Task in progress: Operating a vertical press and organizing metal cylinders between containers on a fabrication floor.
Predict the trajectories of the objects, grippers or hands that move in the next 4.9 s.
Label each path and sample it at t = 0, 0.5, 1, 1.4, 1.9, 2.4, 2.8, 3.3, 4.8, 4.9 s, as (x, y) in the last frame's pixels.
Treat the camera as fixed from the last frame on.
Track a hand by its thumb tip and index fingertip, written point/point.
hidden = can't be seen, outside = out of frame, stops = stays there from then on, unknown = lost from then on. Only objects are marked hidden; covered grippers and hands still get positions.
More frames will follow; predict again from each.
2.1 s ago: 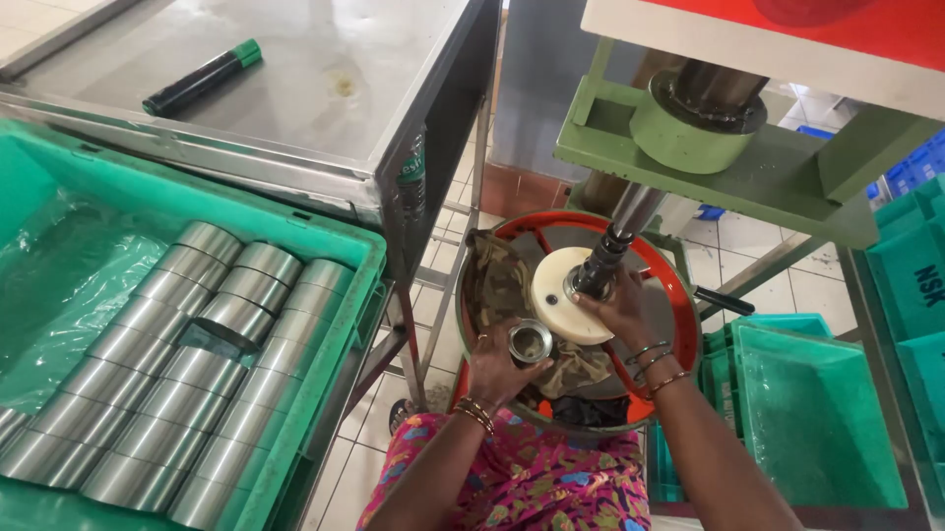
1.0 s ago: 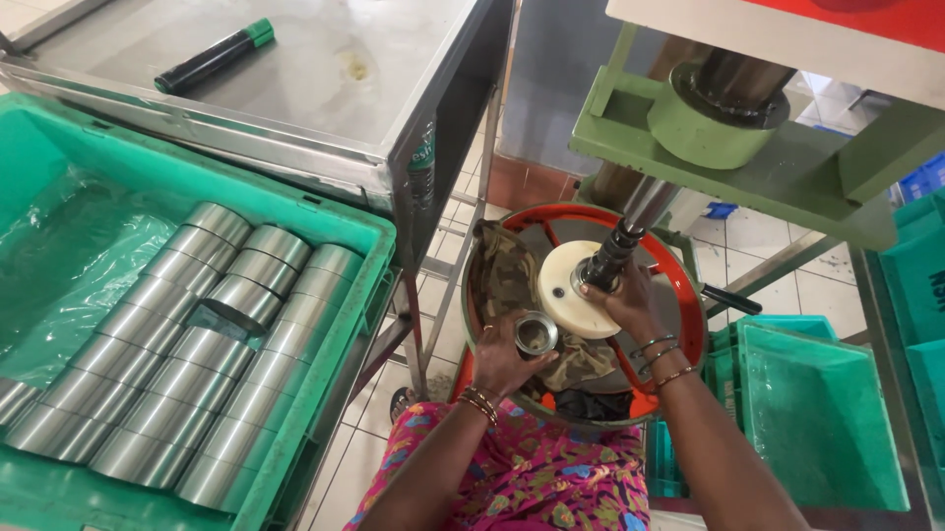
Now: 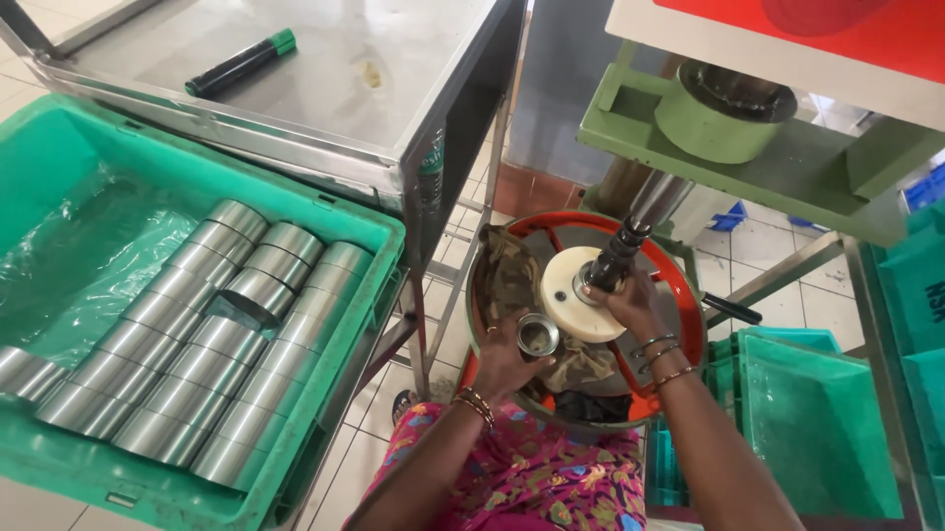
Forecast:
shiny steel ring: (592, 283) (591, 290) (588, 287) (590, 286) (591, 288) (596, 294) (668, 315) outside hidden hidden
shiny steel ring: (537, 336) (533, 341) (532, 340) (530, 332) (523, 310) (547, 300) (585, 292) (592, 288) (574, 296) (578, 301)
left hand: (551, 362)/(523, 308) (547, 367)/(517, 314) (547, 366)/(517, 312) (550, 354)/(515, 304) (545, 331)/(503, 280) (565, 324)/(539, 267) (591, 318)/(577, 261) (606, 323)/(583, 259) (574, 316)/(567, 256) (572, 320)/(562, 257)
right hand: (584, 294)/(607, 264) (580, 300)/(595, 278) (579, 298)/(602, 270) (581, 296)/(604, 268) (579, 303)/(602, 272) (583, 309)/(607, 275) (649, 326)/(699, 292) outside (887, 386)/(884, 382) (774, 361)/(770, 353)

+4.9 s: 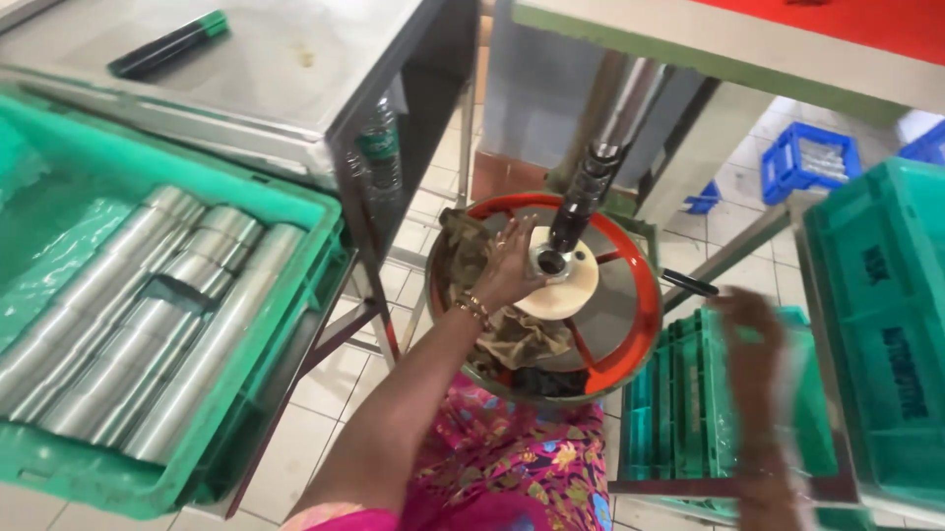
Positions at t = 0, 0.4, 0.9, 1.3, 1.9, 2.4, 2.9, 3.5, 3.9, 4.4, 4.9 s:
shiny steel ring: outside outside outside outside outside outside (472, 316) (495, 303) stops
left hand: (546, 283)/(534, 221) (376, 443)/(379, 369) (93, 359)/(80, 314) (30, 266)/outside outside outside/(81, 523) (473, 316)/(473, 306) (491, 292)/(487, 276) (511, 324)/(478, 282) stops
right hand: (733, 308)/(729, 301) (567, 287)/(577, 257) (572, 282)/(567, 264) (578, 268)/(560, 273) (555, 281)/(572, 245) (548, 280)/(574, 235) (550, 280)/(571, 235) (553, 280)/(576, 234) (557, 283)/(576, 238) stops

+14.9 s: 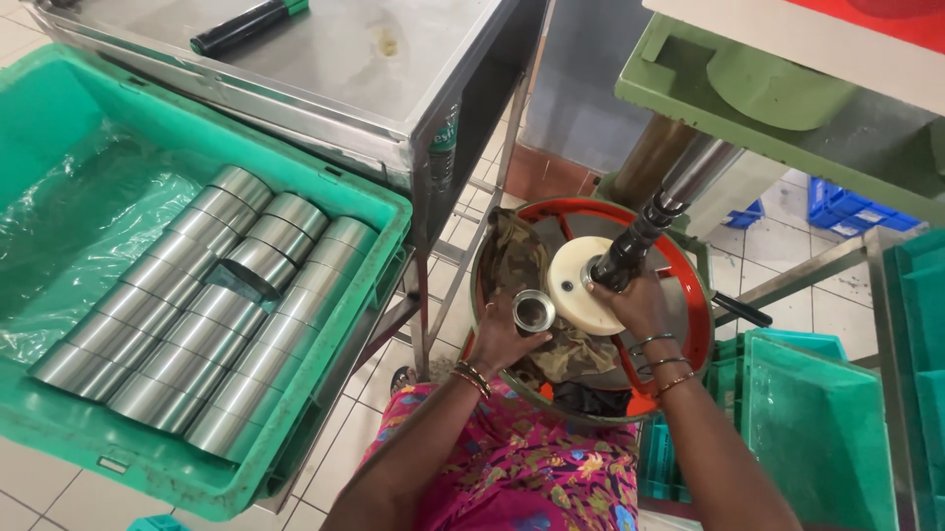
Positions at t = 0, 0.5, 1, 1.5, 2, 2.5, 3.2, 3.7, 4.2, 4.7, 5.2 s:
shiny steel ring: (600, 276) (606, 279) (671, 309) outside outside outside hidden hidden hidden hidden hidden
shiny steel ring: (533, 311) (535, 297) (602, 286) (601, 285) (587, 277) (590, 281) (602, 290) (603, 289) (607, 296) (614, 286) (629, 275)
left hand: (548, 338)/(520, 286) (553, 319)/(522, 265) (605, 313)/(592, 252) (618, 324)/(610, 261) (593, 297)/(589, 247) (594, 304)/(591, 252) (611, 324)/(586, 257) (611, 321)/(586, 257) (604, 334)/(583, 270) (556, 476)/(560, 423) (364, 491)/(366, 412)
right hand: (587, 290)/(614, 261) (590, 290)/(626, 254) (651, 320)/(695, 294) outside outside outside outside unknown

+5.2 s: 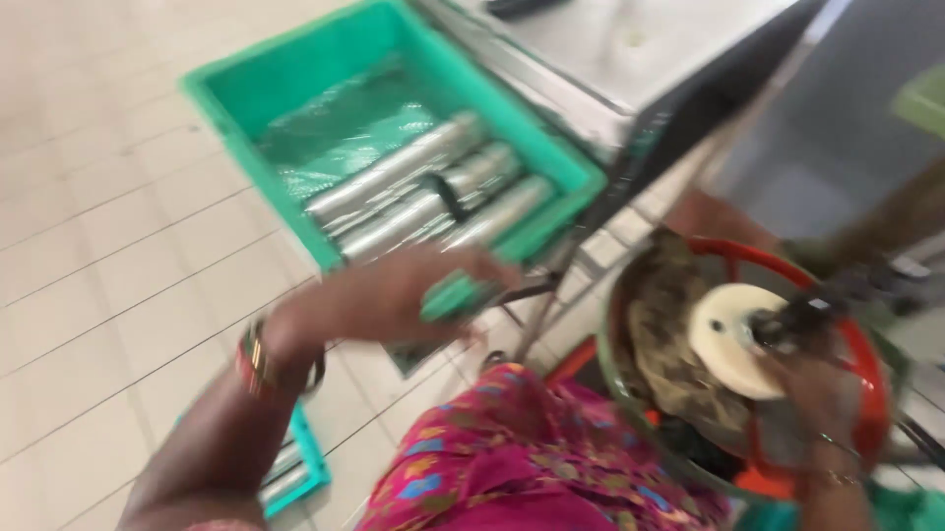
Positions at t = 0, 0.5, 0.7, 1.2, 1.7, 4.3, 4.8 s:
shiny steel ring: (766, 330) (750, 323) (748, 331) (745, 344) (742, 342) (747, 342) (749, 338)
shiny steel ring: (464, 128) (464, 128) (464, 128) (442, 114) (437, 114) (351, 10) (675, 363)
left hand: (481, 338)/(504, 283) (453, 145)/(425, 137) (467, 147)/(447, 120) (447, 135)/(407, 86) (442, 128)/(407, 79) (255, 212)/(278, 210) (675, 329)/(688, 368)
right hand: (743, 355)/(787, 316) (743, 342)/(784, 310) (737, 348)/(782, 313) (733, 358)/(777, 329) stops

